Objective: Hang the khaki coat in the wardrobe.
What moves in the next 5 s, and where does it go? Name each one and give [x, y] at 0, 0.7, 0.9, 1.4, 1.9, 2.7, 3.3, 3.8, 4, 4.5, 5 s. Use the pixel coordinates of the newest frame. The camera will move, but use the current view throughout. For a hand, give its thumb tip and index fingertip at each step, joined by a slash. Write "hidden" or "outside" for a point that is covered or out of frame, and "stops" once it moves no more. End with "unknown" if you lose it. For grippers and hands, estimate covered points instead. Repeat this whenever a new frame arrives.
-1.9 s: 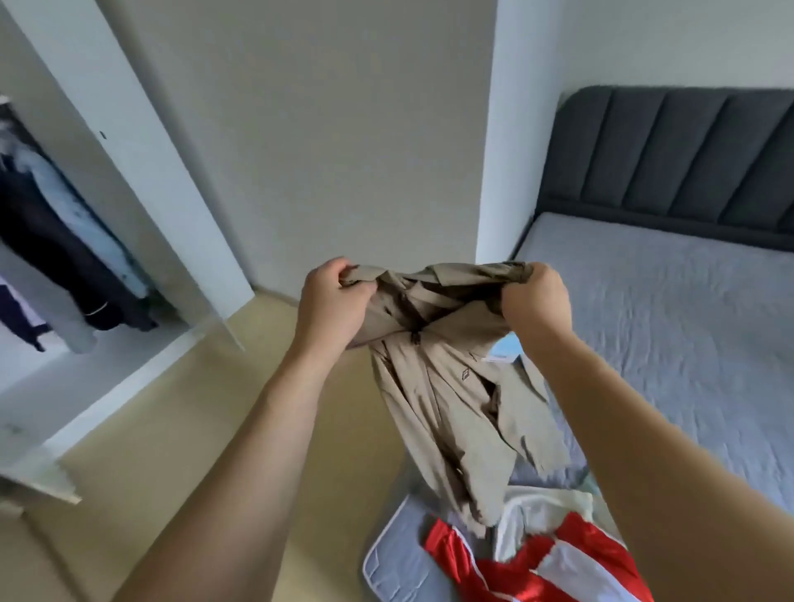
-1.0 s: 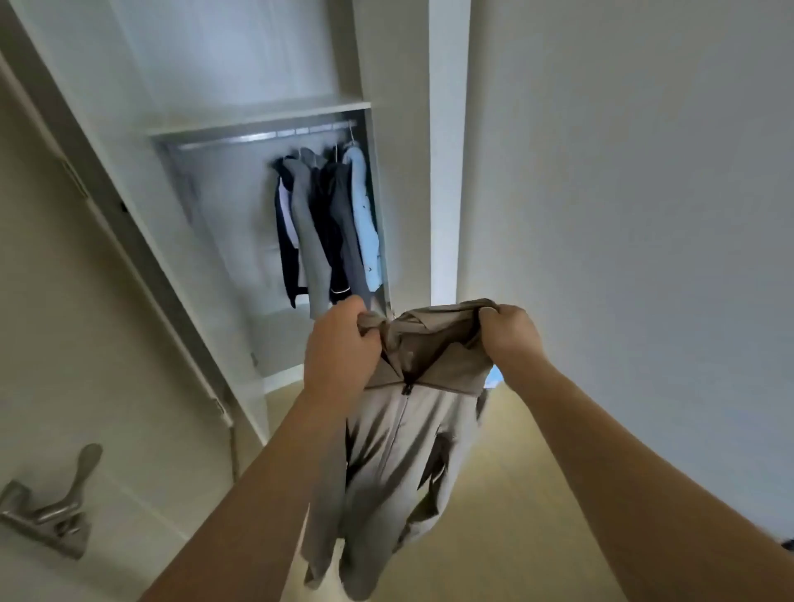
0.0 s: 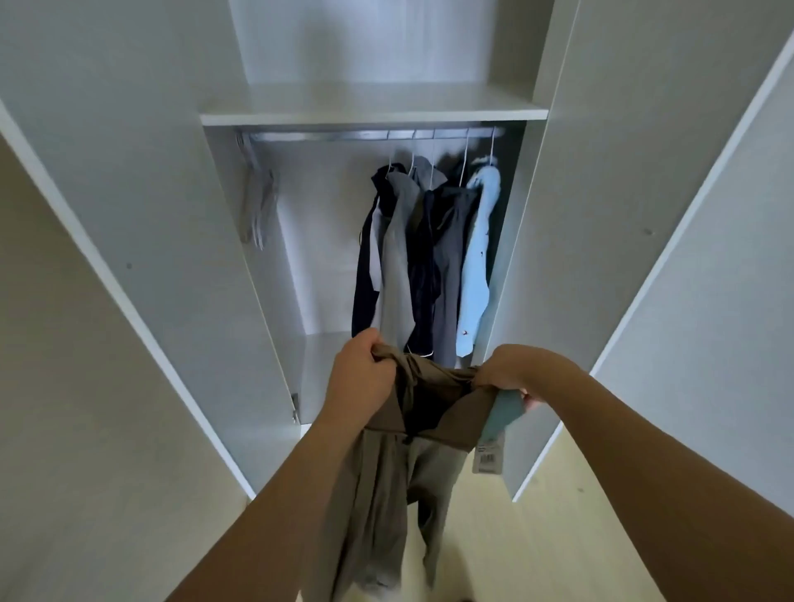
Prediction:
khaki coat: [397, 453] [416, 304] [410, 297] [393, 300] [394, 281] [337, 248] [305, 237] [313, 247] [324, 254] [349, 272] [354, 279]
white wire hanger: hidden hidden hidden hidden hidden hidden hidden [276, 193] [276, 188] [294, 193] [304, 191]
left hand: [380, 352]/[381, 359] [387, 247]/[389, 249] [384, 243]/[383, 243] [370, 263]/[370, 269] [344, 236]/[349, 237] [265, 199]/[261, 199] [255, 198]/[254, 197] [267, 169]/[269, 183] [271, 171]/[276, 186] [278, 185]/[278, 203] [282, 183]/[282, 204]
right hand: [476, 381]/[483, 388] [449, 245]/[439, 252] [456, 247]/[441, 253] [437, 233]/[436, 244] [418, 209]/[413, 212] [327, 192]/[331, 210] [307, 188]/[309, 206] [310, 189]/[315, 207] [321, 189]/[329, 206] [342, 197]/[342, 204] [334, 189]/[337, 198]

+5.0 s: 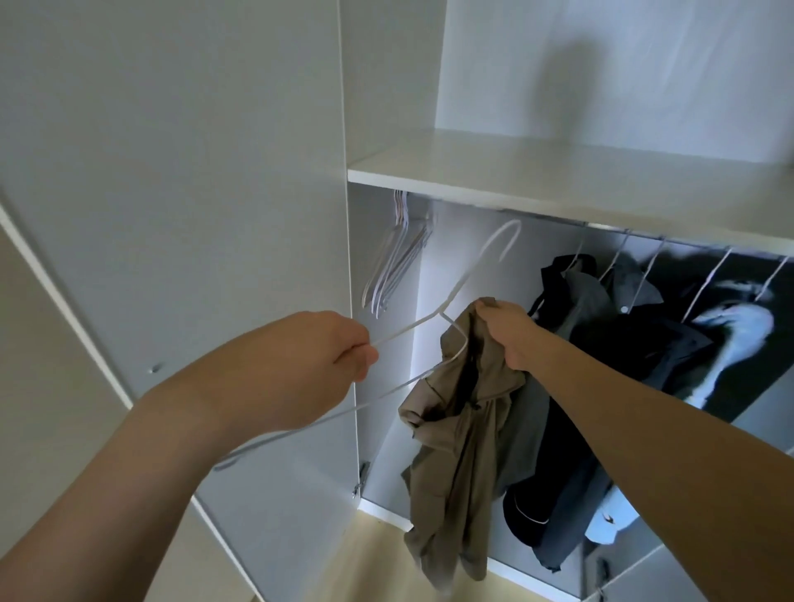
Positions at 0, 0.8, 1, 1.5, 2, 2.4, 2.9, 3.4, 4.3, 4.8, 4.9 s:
khaki coat: [459, 441] [457, 438] [447, 433] [422, 433] [467, 443] [519, 480] [526, 509] [548, 520] [559, 512] [476, 509] [443, 508]
white wire hanger: [403, 354] [429, 340] [412, 341] [405, 335] [425, 294] [504, 315] [578, 392] [601, 408] [612, 349] [514, 339] [475, 346]
left hand: [369, 334]/[357, 367] [396, 331]/[373, 364] [382, 331]/[368, 358] [369, 337]/[357, 354] [420, 408]/[373, 415] [403, 397]/[417, 398] [399, 339]/[402, 340] [411, 319]/[409, 319] [448, 327]/[452, 336] [430, 385]/[421, 399] [405, 392]/[404, 405]
right hand: [477, 302]/[478, 309] [484, 280]/[477, 287] [459, 274]/[451, 286] [436, 265]/[432, 292] [475, 263]/[461, 285] [534, 281]/[535, 322] [587, 379]/[603, 418] [610, 401]/[627, 435] [602, 318]/[611, 356] [493, 338]/[513, 383] [482, 338]/[483, 384]

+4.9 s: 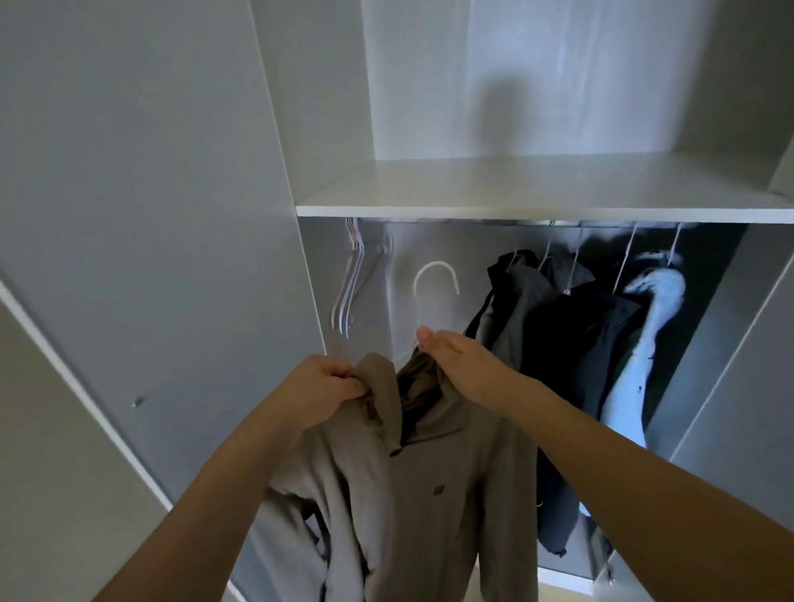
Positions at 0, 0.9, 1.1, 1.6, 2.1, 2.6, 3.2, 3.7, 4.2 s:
khaki coat: [409, 478] [376, 418] [400, 392] [427, 365] [441, 368] [450, 373] [408, 384] stops
white wire hanger: [416, 335] [390, 290] [402, 275] [446, 255] [468, 251] [478, 258] [474, 253] hidden hidden
left hand: [364, 386]/[364, 397] [358, 340]/[366, 348] [384, 317]/[394, 320] [436, 277]/[439, 282] [458, 272]/[462, 276] [472, 280]/[476, 283] [474, 279]/[467, 272] [585, 375]/[593, 364] outside
right hand: [417, 326]/[431, 368] [447, 336]/[454, 310] [461, 321]/[467, 305] [497, 309]/[505, 301] [501, 301]/[511, 279] [502, 304]/[512, 286] [509, 313]/[519, 295] [629, 413]/[660, 393] outside

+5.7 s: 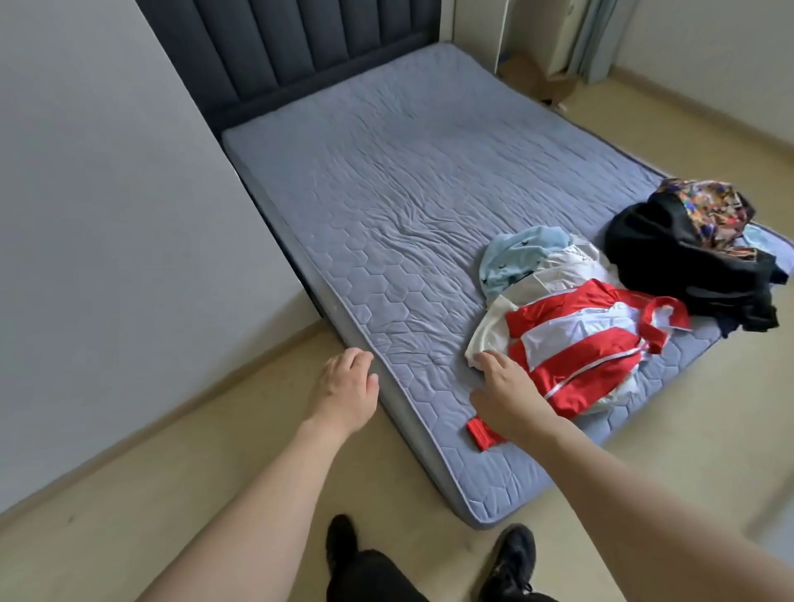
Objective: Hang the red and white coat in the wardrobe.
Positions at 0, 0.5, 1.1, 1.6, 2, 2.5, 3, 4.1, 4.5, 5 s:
red and white coat: [581, 344] [581, 344] [581, 344] [585, 342] [612, 315] [587, 316] [431, 569] outside outside hidden
left hand: [375, 372]/[367, 366] [528, 326]/[519, 319] [665, 309]/[663, 310] [655, 320]/[645, 325] [630, 295]/[637, 297] [628, 271]/[618, 296] outside unknown
right hand: [481, 394]/[478, 363] [631, 338]/[622, 311] [720, 306]/[705, 306] [676, 316]/[676, 319] [691, 283]/[697, 288] [665, 230]/[645, 240] [464, 533]/[481, 561] unknown

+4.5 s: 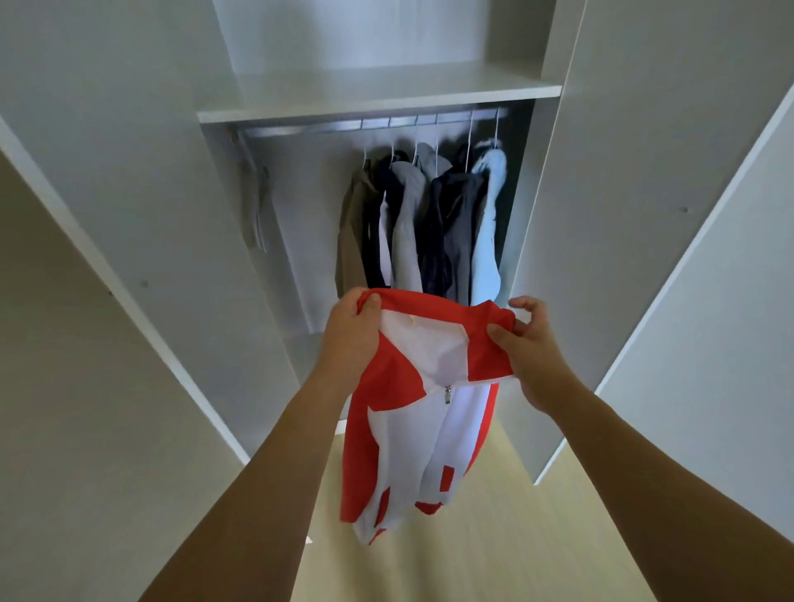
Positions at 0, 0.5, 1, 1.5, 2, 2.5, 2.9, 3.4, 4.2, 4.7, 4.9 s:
red and white coat: [419, 403] [400, 345] [387, 314] [349, 304] [350, 302] [362, 309] [360, 309] [387, 306] [430, 317] [459, 327] [468, 324]
white wire hanger: hidden hidden hidden hidden hidden hidden [278, 173] [317, 201] [399, 177] [450, 190] [453, 204]
left hand: [371, 288]/[383, 294] [344, 254]/[352, 260] [284, 223]/[288, 234] [266, 213]/[265, 211] [254, 212]/[253, 211] [263, 211]/[260, 211] [272, 179]/[281, 189] [299, 215]/[308, 222] [361, 174]/[371, 191] [414, 174]/[418, 193] [413, 195]/[419, 211]
right hand: [490, 325]/[503, 305] [416, 267]/[420, 261] [360, 223]/[359, 221] [336, 229]/[336, 235] [328, 228]/[328, 234] [337, 234]/[336, 239] [351, 236]/[345, 237] [386, 218]/[387, 220] [444, 231]/[440, 235] [461, 228]/[464, 237] [457, 224]/[462, 237]

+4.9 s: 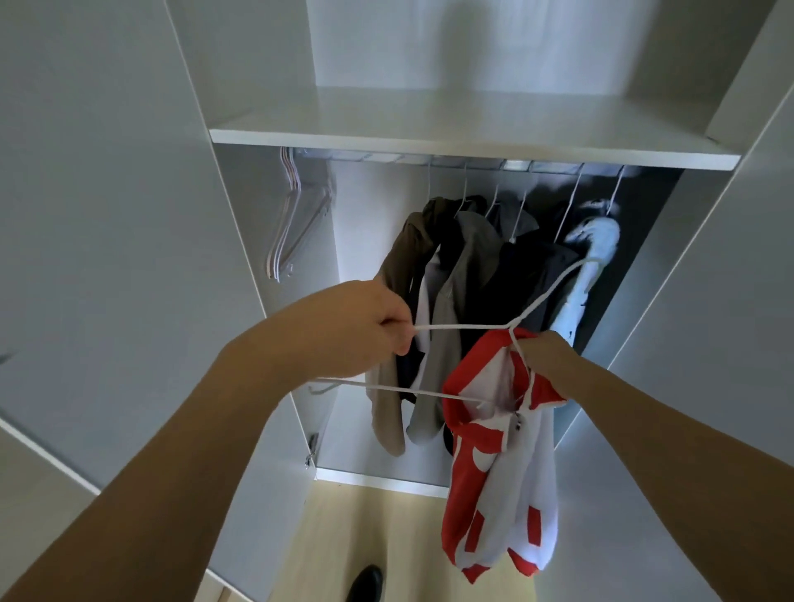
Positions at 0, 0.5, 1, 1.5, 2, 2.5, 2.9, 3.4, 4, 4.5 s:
red and white coat: [502, 453] [525, 422] [547, 439] [567, 433] [523, 423] [506, 430] [504, 428] [488, 435] [500, 448] [498, 412]
white wire hanger: [471, 354] [512, 351] [520, 305] [539, 299] [562, 329] [547, 341] [551, 338] [526, 363] [546, 362] [548, 368]
left hand: [407, 320]/[407, 352] [429, 329]/[429, 332] [487, 374]/[489, 382] [521, 387]/[511, 382] [457, 310]/[467, 318] [450, 307]/[458, 317] [449, 313]/[452, 315] [415, 306]/[415, 314] [430, 318]/[433, 321] [451, 296]/[454, 313]
right hand: [505, 338]/[511, 356] [550, 326]/[538, 339] [582, 308]/[563, 312] [604, 310]/[589, 316] [622, 346]/[599, 360] [598, 376]/[593, 369] [593, 380]/[586, 368] [560, 396]/[533, 372] [568, 363]/[544, 369] [611, 393]/[575, 378]

